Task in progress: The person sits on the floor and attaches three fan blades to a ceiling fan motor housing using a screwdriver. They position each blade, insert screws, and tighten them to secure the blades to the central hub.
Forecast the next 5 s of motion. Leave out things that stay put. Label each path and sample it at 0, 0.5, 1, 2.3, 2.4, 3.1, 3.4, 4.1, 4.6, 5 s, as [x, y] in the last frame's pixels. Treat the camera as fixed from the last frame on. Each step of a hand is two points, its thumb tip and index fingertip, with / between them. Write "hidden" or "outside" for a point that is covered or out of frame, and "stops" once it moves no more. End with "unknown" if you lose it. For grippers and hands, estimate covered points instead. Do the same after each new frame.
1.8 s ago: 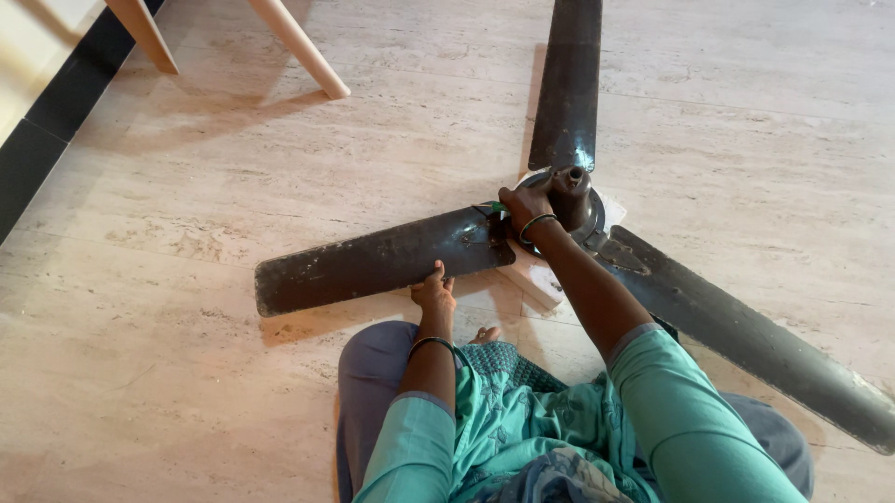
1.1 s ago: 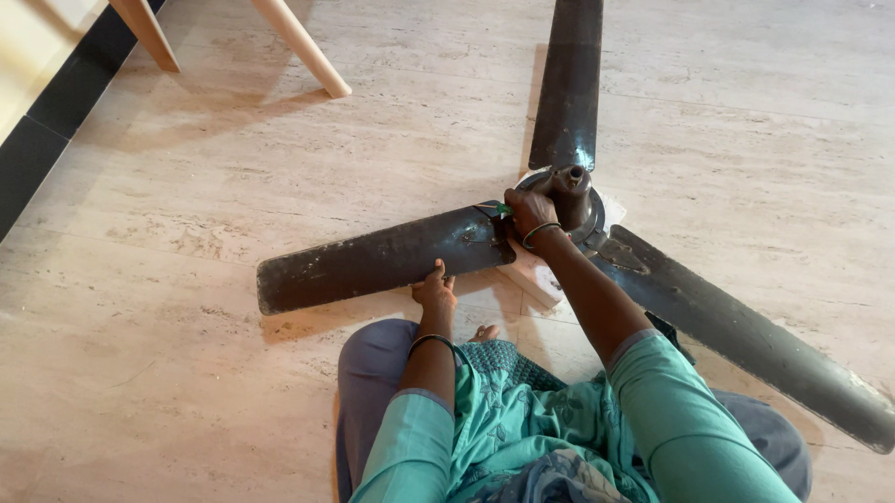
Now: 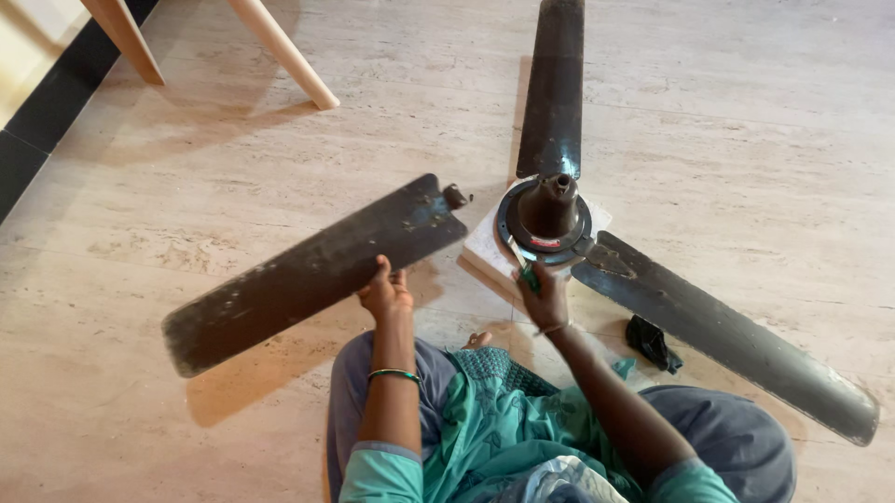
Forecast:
dark brown fan blade with chipped paint: [316, 277] [315, 279] [318, 279] [346, 261] [347, 260] [353, 256] [356, 258] [366, 261] [368, 260] [372, 266]
green-handled screwdriver: [526, 270] [489, 340] stops
small dark screw: hidden [477, 191] hidden [534, 358] [535, 357] [532, 357] [537, 335] hidden hidden hidden
left hand: [384, 259]/[366, 267] [374, 260]/[362, 269] [381, 258]/[371, 264] [412, 257]/[399, 260] [415, 259]/[399, 261] [424, 261]/[408, 263] [423, 261]/[406, 266] [429, 268]/[412, 271] stops
right hand: [516, 274]/[523, 278] [497, 293]/[493, 289] [475, 193]/[472, 192] [539, 359]/[536, 353] [535, 355]/[531, 348] [532, 356]/[529, 350] [535, 335]/[533, 331] [502, 221]/[494, 214] [500, 228]/[500, 223] [500, 224]/[502, 222]

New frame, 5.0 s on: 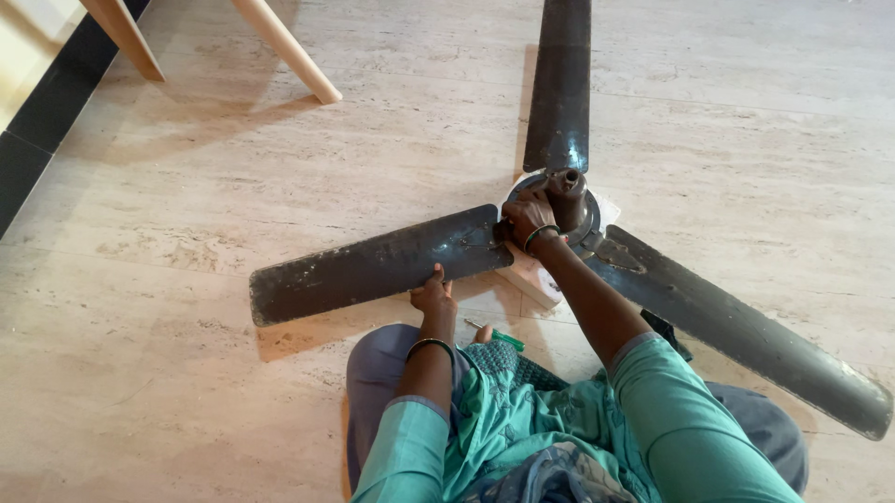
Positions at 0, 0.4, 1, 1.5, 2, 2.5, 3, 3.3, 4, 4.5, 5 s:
right hand: [506, 222]/[508, 219] [506, 223]/[507, 217] [505, 228]/[511, 221] [491, 317]/[489, 315] [490, 351]/[479, 341] [499, 351]/[500, 338] [498, 350]/[503, 340] [502, 344]/[505, 335] [516, 339]/[520, 325] stops

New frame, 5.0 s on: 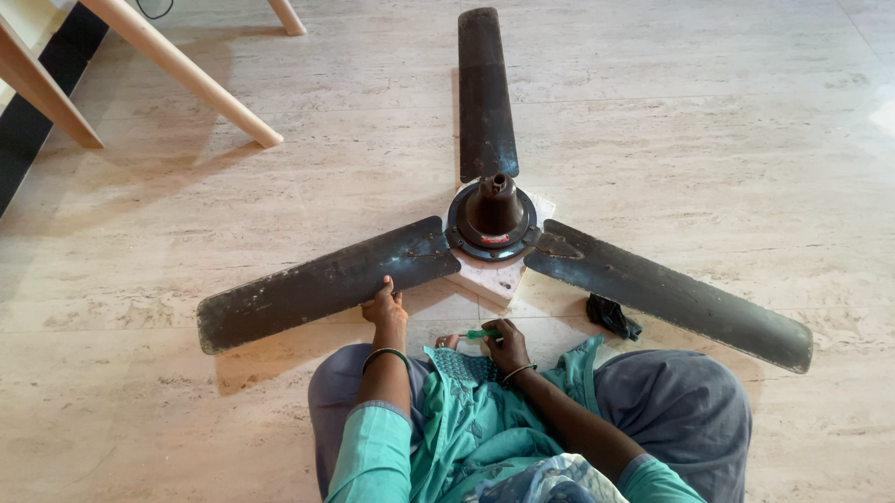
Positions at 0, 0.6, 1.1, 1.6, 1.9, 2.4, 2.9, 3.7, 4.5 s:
green-handled screwdriver: [475, 334] [474, 332] [472, 217] [461, 209] [460, 211] [460, 209] [456, 210] stops
right hand: [486, 338]/[485, 327] [486, 335]/[484, 323] [478, 216]/[472, 204] [462, 207]/[453, 194] [460, 206]/[453, 192] [460, 207]/[453, 194] [456, 199]/[447, 188] [456, 203]/[452, 198] [451, 206]/[447, 197]

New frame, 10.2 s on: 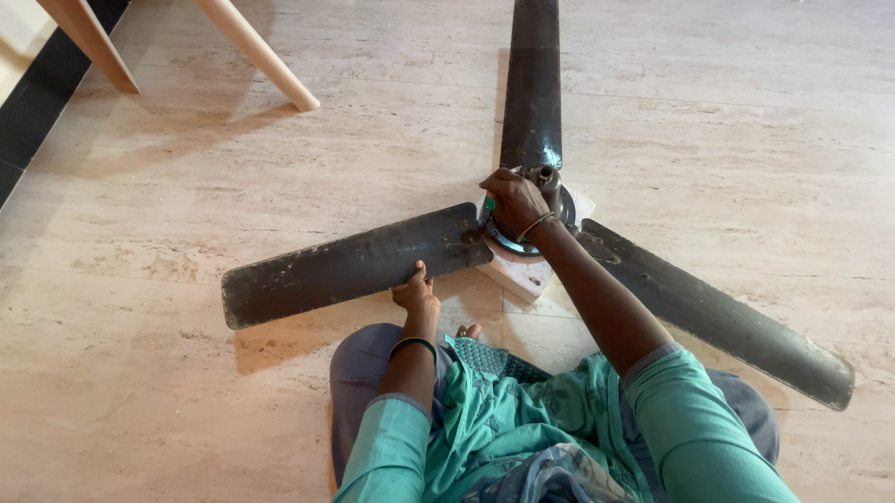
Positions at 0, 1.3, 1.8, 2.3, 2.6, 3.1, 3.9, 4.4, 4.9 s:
left hand: [422, 264]/[406, 267] [423, 265]/[406, 269] [423, 264]/[409, 269] [423, 265]/[405, 268] [422, 265]/[406, 269] [422, 265]/[404, 268] [410, 273]/[392, 300] [442, 252]/[402, 237] [456, 239]/[449, 228]
right hand: [487, 191]/[480, 185] [489, 194]/[489, 188] [482, 190]/[481, 180] [486, 191]/[480, 186] [496, 188]/[491, 179] [499, 189]/[501, 182] [500, 201]/[500, 197] stops

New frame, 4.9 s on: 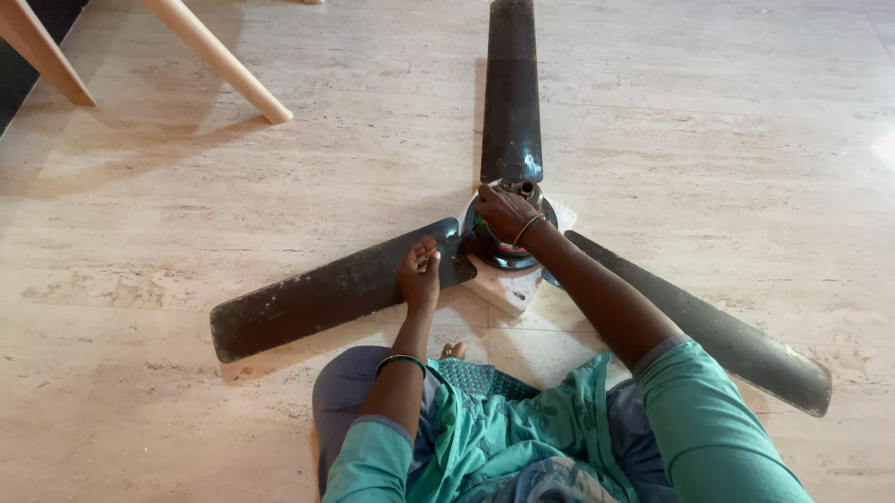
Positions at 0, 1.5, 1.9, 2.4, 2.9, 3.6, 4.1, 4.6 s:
left hand: [437, 251]/[429, 239] [440, 259]/[433, 249] [433, 276]/[427, 277] [430, 285]/[427, 283] stops
right hand: [486, 214]/[481, 213] [476, 214]/[478, 211] [472, 216]/[474, 211] [471, 220]/[474, 216] [472, 221]/[474, 213] [471, 225]/[474, 222] [472, 224]/[472, 223] [472, 232]/[474, 228]

